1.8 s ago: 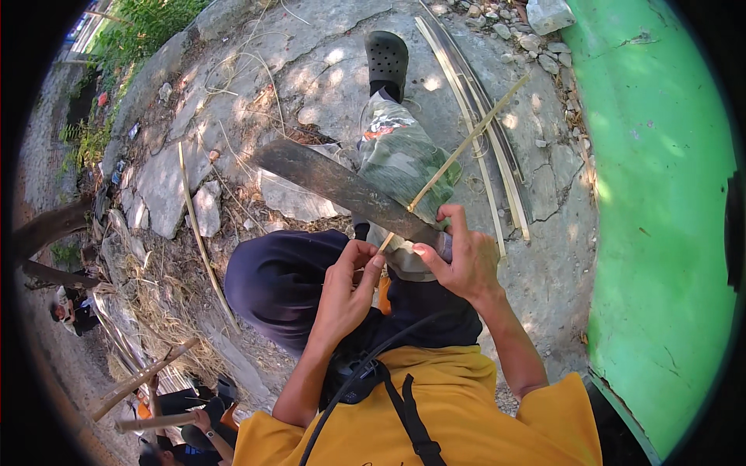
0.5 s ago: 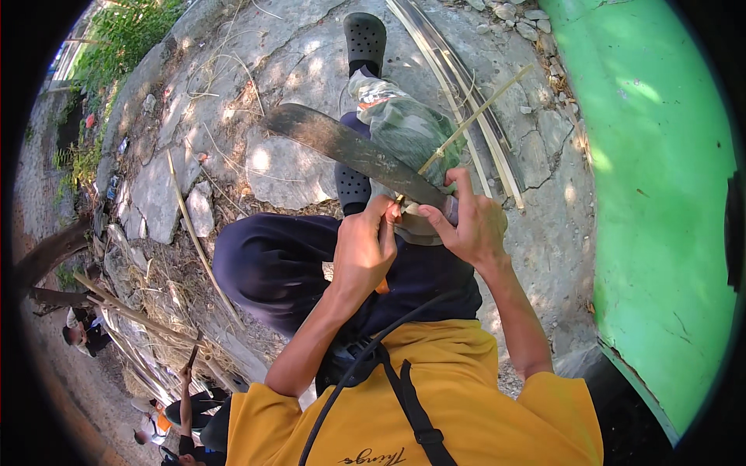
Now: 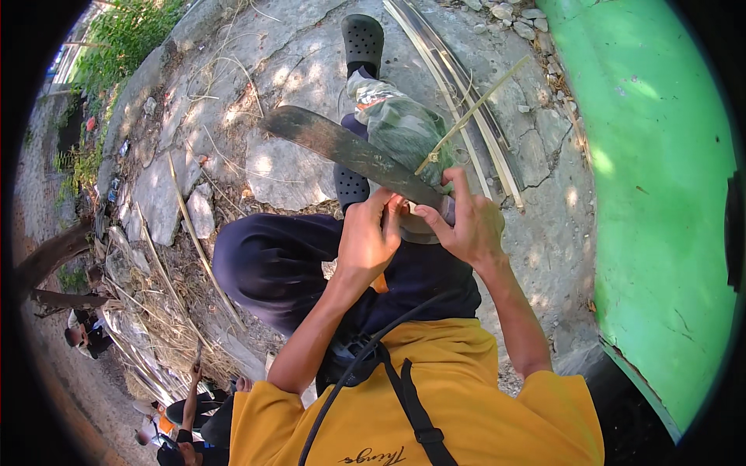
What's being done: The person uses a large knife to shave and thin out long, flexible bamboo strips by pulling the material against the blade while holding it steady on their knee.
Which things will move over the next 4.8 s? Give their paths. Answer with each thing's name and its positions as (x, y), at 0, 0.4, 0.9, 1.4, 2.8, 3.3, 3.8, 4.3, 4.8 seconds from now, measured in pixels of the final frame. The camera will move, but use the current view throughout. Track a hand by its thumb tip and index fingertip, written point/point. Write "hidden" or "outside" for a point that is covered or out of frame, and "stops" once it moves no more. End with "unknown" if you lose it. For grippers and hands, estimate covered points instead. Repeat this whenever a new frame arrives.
large knife: (361, 157) (369, 135) (367, 141) (380, 126) (372, 136) (376, 130) (376, 134) (367, 142) (363, 144)
thin shaved bamboo strip: (425, 163) (405, 190) (402, 193) (402, 199) (393, 206) (391, 203) (399, 202) (399, 198) (397, 194)
left hand: (399, 192)/(395, 201) (385, 214)/(382, 225) (381, 221)/(381, 232) (380, 225)/(378, 236) (375, 230)/(374, 240) (370, 227)/(368, 239) (381, 221)/(380, 238) (385, 213)/(382, 224) (388, 199)/(386, 210)
right hand: (418, 200)/(446, 176) (422, 195)/(448, 172) (419, 197)/(446, 171) (432, 187)/(458, 168) (423, 191)/(453, 168) (422, 189)/(452, 166) (425, 190)/(455, 166) (422, 193)/(448, 170) (417, 197)/(442, 173)

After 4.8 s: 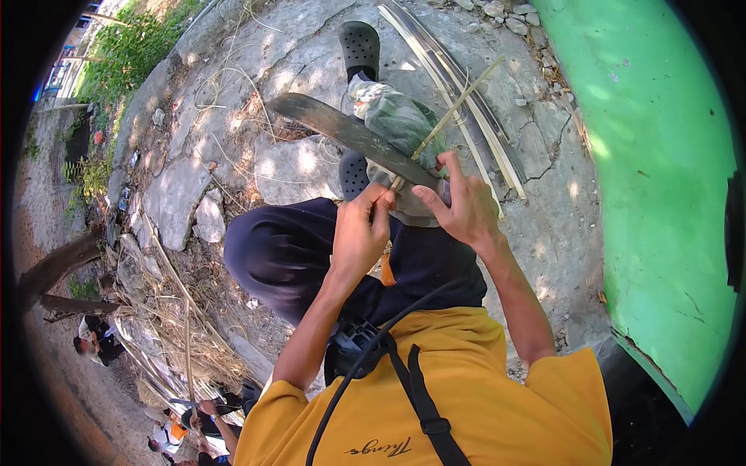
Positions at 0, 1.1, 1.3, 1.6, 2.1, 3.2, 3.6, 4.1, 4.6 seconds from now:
large knife: (361, 139) (368, 133) (371, 131) (370, 126) (409, 104) hidden hidden hidden hidden
thin shaved bamboo strip: (396, 184) (396, 189) (367, 224) (367, 230) (306, 285) (247, 249) (255, 241) (253, 240) (259, 241)
left hand: (388, 188)/(386, 200) (387, 196)/(385, 207) (358, 238)/(358, 250) (360, 237)/(359, 248) (300, 295)/(304, 304) (246, 258)/(245, 248) (252, 251)/(252, 244) stops
right hand: (415, 185)/(439, 163) (417, 178)/(442, 154) (420, 179)/(445, 158) (414, 174)/(440, 152) (448, 179)/(452, 162) (459, 153)/(466, 140) (393, 156)/(391, 136) (432, 90)/(429, 82) (352, 80)/(360, 89)

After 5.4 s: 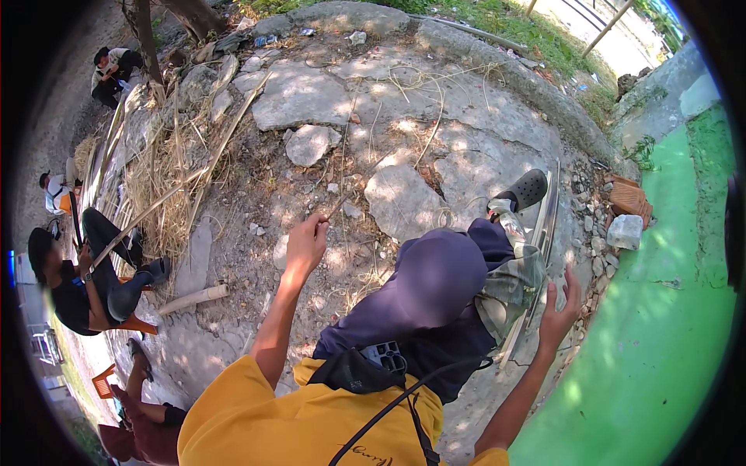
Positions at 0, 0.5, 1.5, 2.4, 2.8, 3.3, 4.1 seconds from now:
thin shaved bamboo strip: (323, 221) (341, 209) (308, 221) (318, 176) (323, 155) (319, 112) (308, 204)
thin shaved bamboo strip: (344, 175) (344, 175) (344, 175) (353, 161) (348, 144) (329, 104) (314, 200)
left hand: (326, 220)/(324, 217) (344, 205)/(345, 204) (328, 255)/(304, 252) (347, 242)/(341, 239) (342, 227)/(345, 227) (340, 195)/(349, 193) (315, 240)/(314, 243)
right hand: (549, 281)/(567, 265) (540, 307)/(543, 301) (500, 361)/(503, 354) (480, 368)/(487, 363) (479, 362)/(483, 357) (477, 352)/(482, 345) (468, 355)/(471, 352)

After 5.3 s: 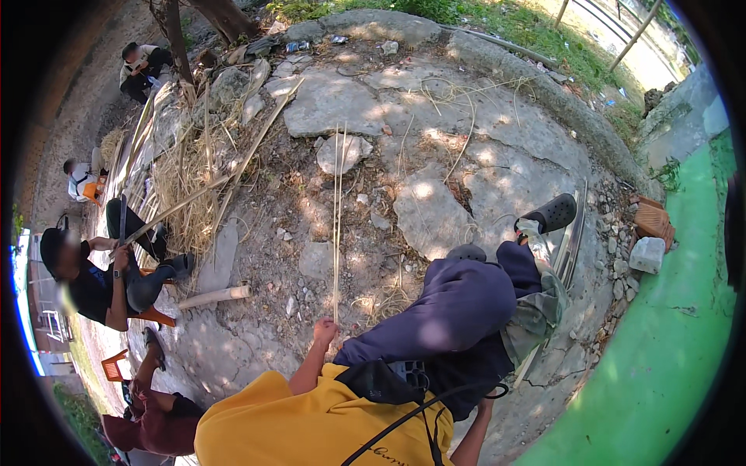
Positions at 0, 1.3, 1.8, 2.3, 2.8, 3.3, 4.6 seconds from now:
thin shaved bamboo strip: (336, 227) hidden hidden (474, 353) stops
thin shaved bamboo strip: (339, 227) hidden hidden (481, 330) stops
wide flat bamboo strip: hidden (556, 286) (556, 286) (548, 287) (550, 292) (566, 305) (608, 265)
left hand: (337, 321)/(333, 316) (358, 292)/(359, 295) (359, 255)/(378, 260) (347, 251)/(338, 226) (355, 237)/(357, 224) (377, 240)/(380, 230) (378, 237)/(385, 230)
right hand: (479, 378)/(480, 372) (487, 373)/(482, 368) (491, 367)/(492, 366) (489, 366)/(496, 367) (502, 363)/(496, 361) (524, 362)/(511, 362) (558, 364)/(540, 352)

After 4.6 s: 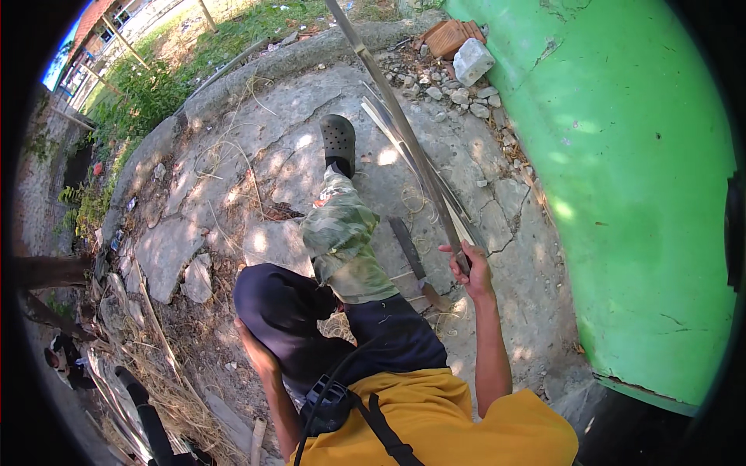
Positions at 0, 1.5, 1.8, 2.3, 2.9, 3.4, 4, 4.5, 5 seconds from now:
large knife: (411, 256) hidden hidden hidden hidden (486, 209) (319, 150) (316, 138) (320, 186)
wide flat bamboo strip: (402, 126) (258, 224) (236, 219) (274, 209) (250, 184) (232, 189) (240, 124) (279, 88) (260, 116)
left hand: (234, 319)/(244, 305) (274, 230)/(280, 225) (264, 230)/(268, 228) (264, 224)/(279, 233) (236, 229)/(266, 256) (260, 234)/(292, 246) (306, 253)/(326, 267) (331, 260)/(333, 247) (201, 176)/(226, 161)
right hand: (468, 235)/(442, 245) (375, 251)/(363, 248) (441, 235)/(445, 229) (438, 278)/(441, 277) (429, 272)/(437, 275) (464, 256)/(469, 262) (312, 250)/(327, 239) (301, 247)/(317, 238) (323, 256)/(335, 250)

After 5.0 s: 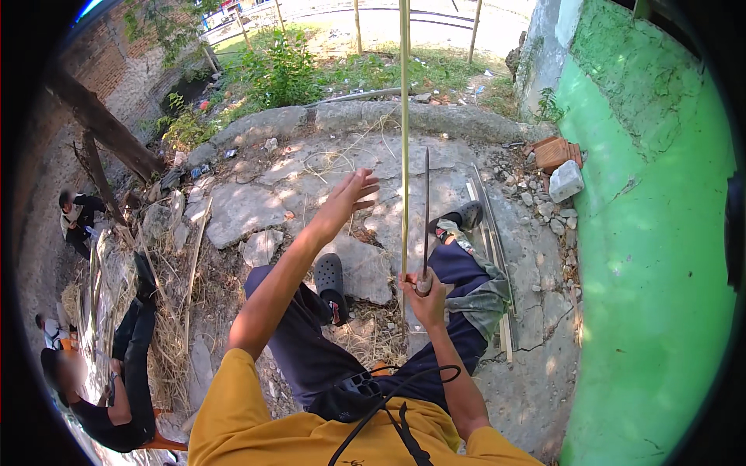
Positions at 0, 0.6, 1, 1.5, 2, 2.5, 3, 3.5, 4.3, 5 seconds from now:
large knife: (425, 227) (400, 249) (433, 232) (476, 250) (427, 242) (425, 238) (433, 238) (437, 239) (438, 235) (469, 191)
wide flat bamboo strip: (404, 151) (305, 168) (333, 153) (395, 231) (398, 238) (402, 241) (407, 243) (409, 242) (412, 234) (432, 197)
left hand: (360, 166)/(373, 168) (263, 114)/(315, 147) (346, 142)/(364, 150) (411, 217)/(414, 220) (407, 217)/(410, 219) (412, 215)/(413, 219) (416, 215)/(415, 220) (417, 216)/(414, 215) (425, 210)/(422, 209) (454, 182)/(443, 197)
right hand: (402, 279)/(415, 280) (387, 298)/(394, 292) (418, 287)/(425, 290) (453, 334)/(445, 329) (414, 352)/(414, 341) (411, 353)/(415, 341) (417, 349)/(420, 339) (420, 346)/(422, 338) (430, 335)/(434, 319) (468, 285)/(472, 269)

